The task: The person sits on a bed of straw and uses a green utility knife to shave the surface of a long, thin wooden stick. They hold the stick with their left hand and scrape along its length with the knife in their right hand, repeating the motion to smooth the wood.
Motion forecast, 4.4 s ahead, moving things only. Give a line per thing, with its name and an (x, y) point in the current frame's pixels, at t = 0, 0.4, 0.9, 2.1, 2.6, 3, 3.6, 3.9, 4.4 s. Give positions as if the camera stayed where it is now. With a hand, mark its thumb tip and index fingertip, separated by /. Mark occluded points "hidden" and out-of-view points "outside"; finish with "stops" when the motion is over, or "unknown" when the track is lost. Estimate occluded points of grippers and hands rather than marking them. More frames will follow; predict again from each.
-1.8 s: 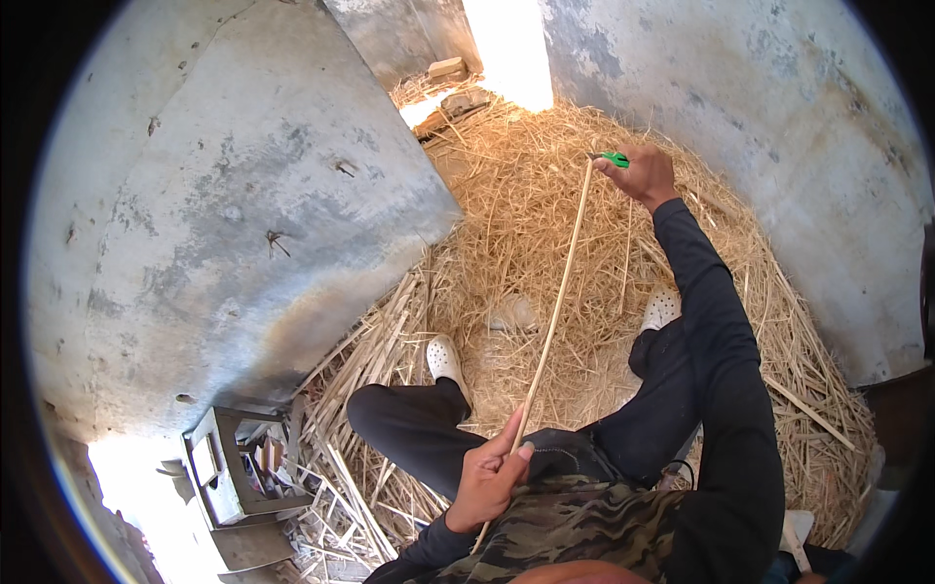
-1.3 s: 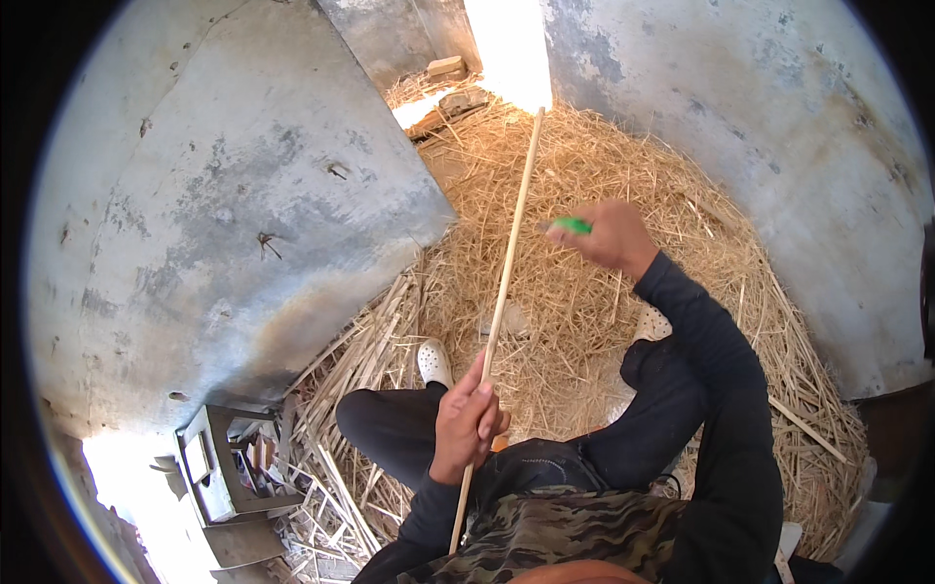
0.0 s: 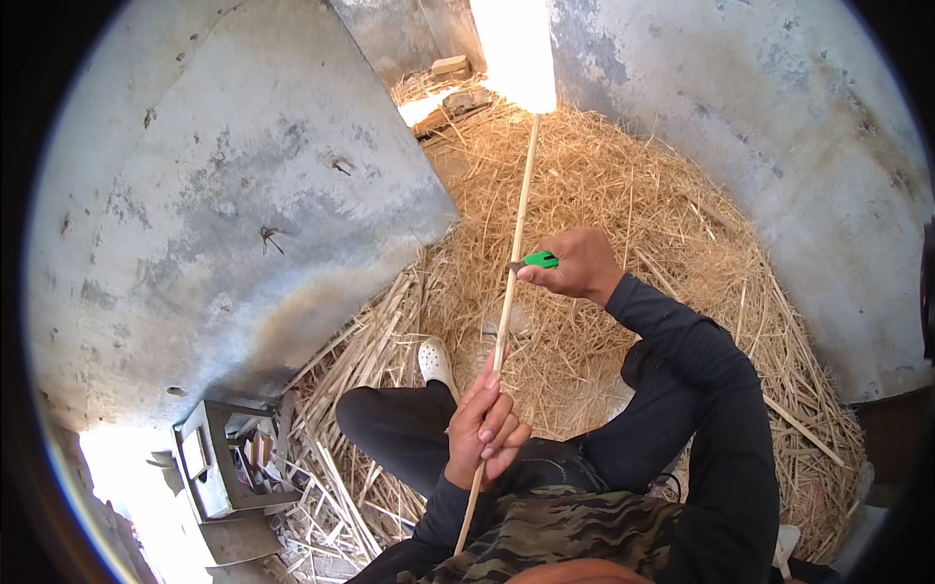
long thin wooden stick: (504, 324) (501, 328) (486, 359) (534, 274) (505, 286) (505, 303) (503, 323) (526, 342) (523, 380)
green utility knife: (541, 260) (544, 241) hidden (585, 202) (561, 220) (535, 285) (531, 281) (566, 216) (584, 187)
left hand: (492, 383)/(503, 348) (491, 403)/(501, 364) (470, 433)/(474, 399) (534, 353)/(534, 339) (508, 327)/(515, 311) (509, 352)/(500, 323) (503, 386)/(497, 353) (511, 406)/(510, 379) (513, 444)/(514, 411)
right hand: (519, 280)/(561, 265) (525, 260)/(565, 243) (650, 145)/(666, 187) (564, 189)/(565, 215) (539, 227)/(565, 238) (516, 302)/(565, 276) (514, 306)/(559, 291) (533, 252)/(571, 253) (574, 187)/(611, 203)

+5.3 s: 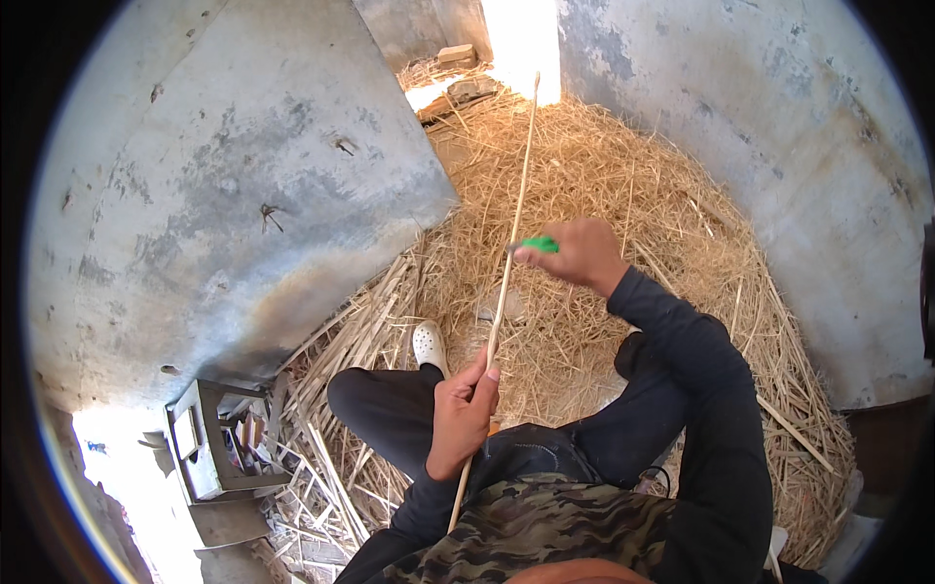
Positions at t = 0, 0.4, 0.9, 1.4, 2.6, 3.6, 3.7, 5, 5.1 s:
long thin wooden stick: (500, 310) (477, 303) (468, 297) (483, 302) (492, 300) (498, 308) (510, 318) (551, 340) (558, 339)
green utility knife: (539, 245) (510, 277) (489, 296) (510, 265) (526, 268) (535, 244) (552, 213) (623, 149) (642, 145)
left hand: (499, 370)/(498, 342) (477, 373)/(471, 343) (471, 361)/(464, 332) (484, 374)/(477, 344) (485, 357)/(498, 331) (482, 375)/(510, 358) (494, 386)/(520, 367) (518, 430)/(541, 411) (519, 434)/(541, 417)
right hand: (519, 268)/(566, 259) (494, 304)/(539, 271) (476, 312)/(524, 286) (496, 269)/(541, 259) (504, 293)/(552, 263) (514, 273)/(559, 255) (535, 221)/(574, 222) (605, 149)/(626, 162) (617, 145)/(637, 157)

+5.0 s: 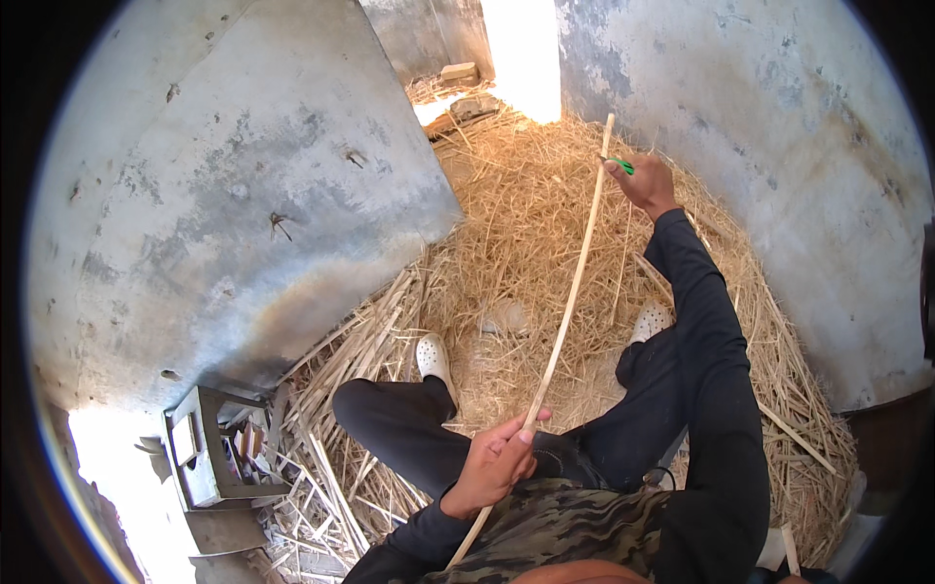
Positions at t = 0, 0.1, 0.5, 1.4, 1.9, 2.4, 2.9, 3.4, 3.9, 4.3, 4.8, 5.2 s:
long thin wooden stick: (558, 343) (565, 343) (565, 358) (536, 363) (548, 367) (469, 357) (514, 315) (560, 342) (538, 373) (528, 387) (527, 387) (519, 365)
green utility knife: (622, 165) (640, 161) (650, 181) (624, 206) (615, 185) (594, 210) (564, 246) (617, 162) (625, 202) (628, 216) (627, 223) (604, 189)
left hand: (528, 430)/(549, 413) (529, 435)/(549, 419) (529, 436)/(548, 424) (506, 442)/(525, 431) (514, 455)/(531, 443) (463, 455)/(478, 442) (491, 404)/(508, 389) (504, 464)/(531, 464) (493, 459)/(512, 456) (482, 475)/(502, 469) (475, 474)/(495, 467) (480, 470)/(501, 462)
right hand: (606, 165)/(625, 177) (616, 161)/(635, 172) (632, 182)/(658, 192) (615, 177)/(628, 215) (608, 190)/(628, 196) (686, 210)/(697, 204) (560, 243)/(585, 246) (602, 158)/(614, 170) (610, 204)/(638, 203) (616, 232)/(638, 220) (615, 231)/(638, 219) (584, 187)/(610, 202)

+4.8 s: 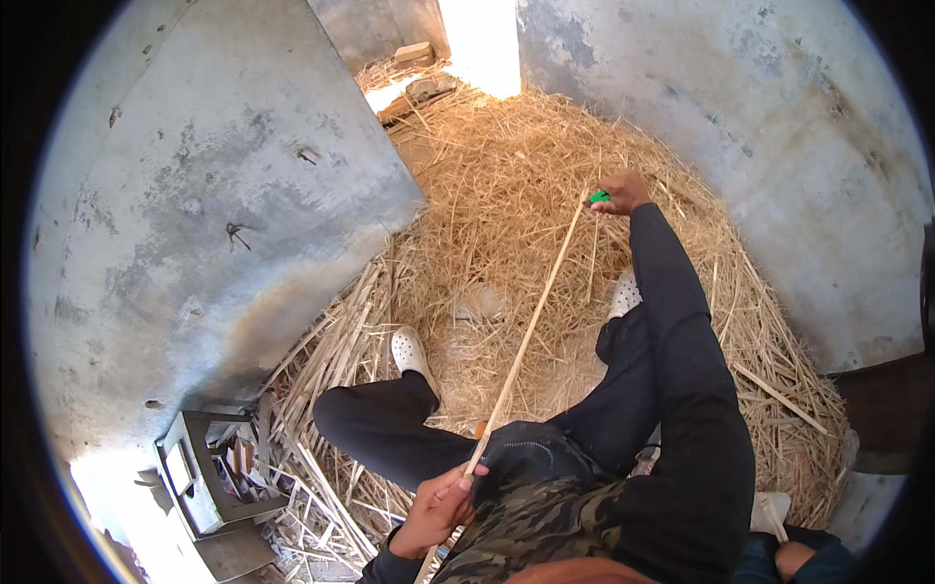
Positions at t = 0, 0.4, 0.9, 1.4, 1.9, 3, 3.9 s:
long thin wooden stick: (508, 383) (498, 361) (506, 381) (503, 331) (547, 345) (481, 305) (491, 318)
green utility knife: (599, 197) (574, 163) (587, 198) (622, 139) (615, 135) (509, 260) (514, 271)
left hand: (466, 478)/(485, 467) (471, 474)/(491, 462) (464, 491)/(483, 480) (472, 454)/(491, 437) (510, 474)/(521, 453) (489, 359)/(492, 333) (494, 396)/(495, 368)
right hand: (588, 206)/(610, 192) (553, 163)/(580, 176) (574, 213)/(595, 196) (620, 110)/(602, 135) (607, 109)/(597, 121) (494, 277)/(539, 260) (503, 268)/(538, 263)

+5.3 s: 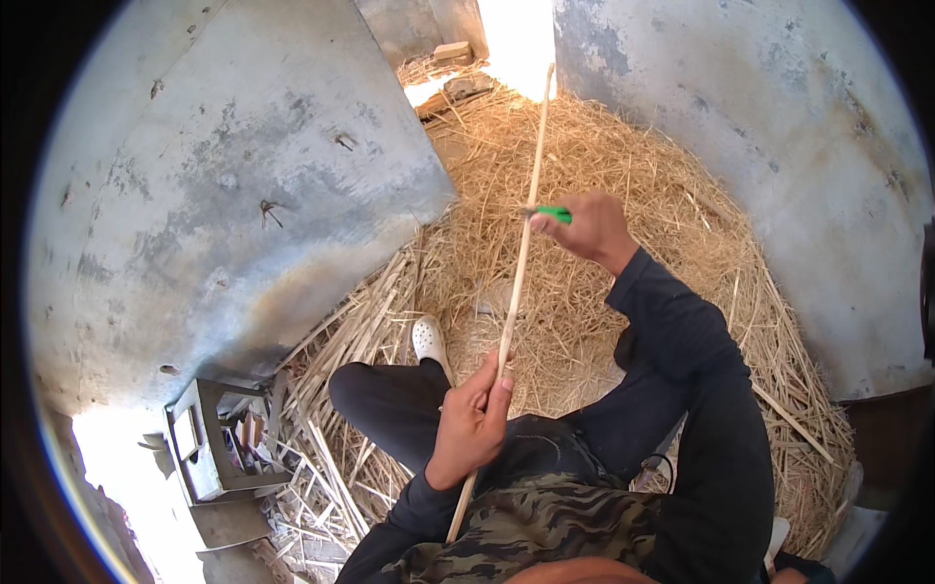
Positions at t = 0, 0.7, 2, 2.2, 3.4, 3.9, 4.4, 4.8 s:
long thin wooden stick: (513, 307) (518, 319) (519, 318) (532, 321) (491, 309) (487, 300) (502, 316) (495, 322)
green utility knife: (554, 213) (560, 222) (566, 195) (582, 169) (527, 283) (524, 262) (540, 216) (526, 272)
left hand: (508, 379)/(507, 349) (512, 394)/(510, 362) (510, 405)/(507, 374) (518, 416)/(520, 387) (489, 378)/(481, 345) (487, 385)/(485, 353) (500, 405)/(495, 372) (490, 398)/(483, 367)
right hand: (525, 249)/(562, 248) (549, 223)/(572, 232) (547, 205)/(582, 211) (565, 173)/(596, 184) (514, 294)/(558, 277) (504, 287)/(549, 261) (523, 230)/(561, 234) (513, 271)/(552, 264)

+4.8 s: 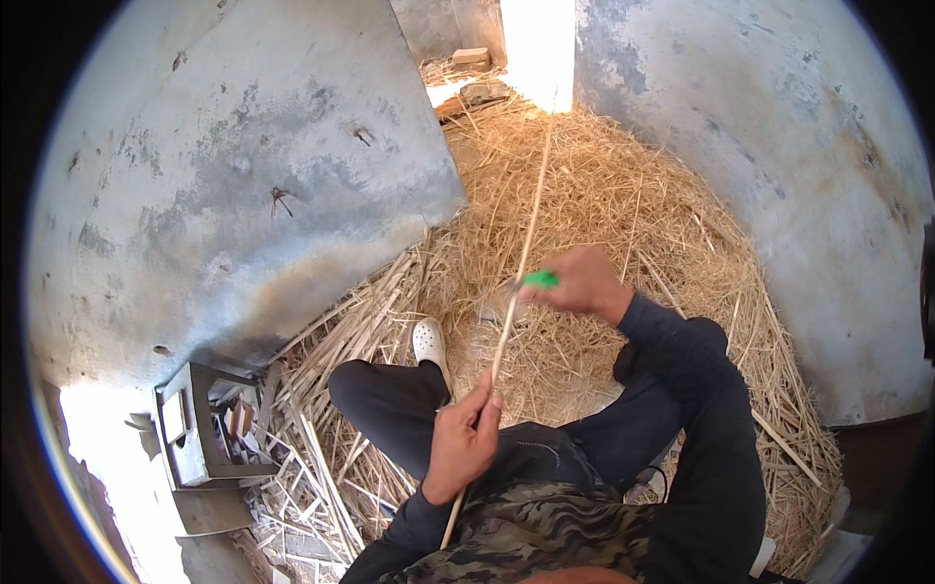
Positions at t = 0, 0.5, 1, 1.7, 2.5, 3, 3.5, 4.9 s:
long thin wooden stick: (507, 327) (510, 320) (531, 324) (505, 302) (519, 320) (509, 327) (534, 342) (512, 336)
green utility knife: (539, 280) (556, 229) (585, 179) (541, 288) (569, 211) (544, 272) (602, 183) (555, 254)
left hand: (498, 403)/(492, 371) (500, 405)/(492, 374) (511, 430)/(506, 395) (502, 359)/(500, 327) (498, 395)/(494, 360) (501, 401)/(498, 366) (508, 437)/(508, 397) (491, 427)/(491, 391)
right hand: (527, 278)/(564, 274) (534, 254)/(572, 247) (571, 179)/(603, 196) (532, 292)/(569, 276) (543, 230)/(563, 234) (537, 267)/(569, 268) (584, 190)/(611, 209) (546, 253)/(577, 254)

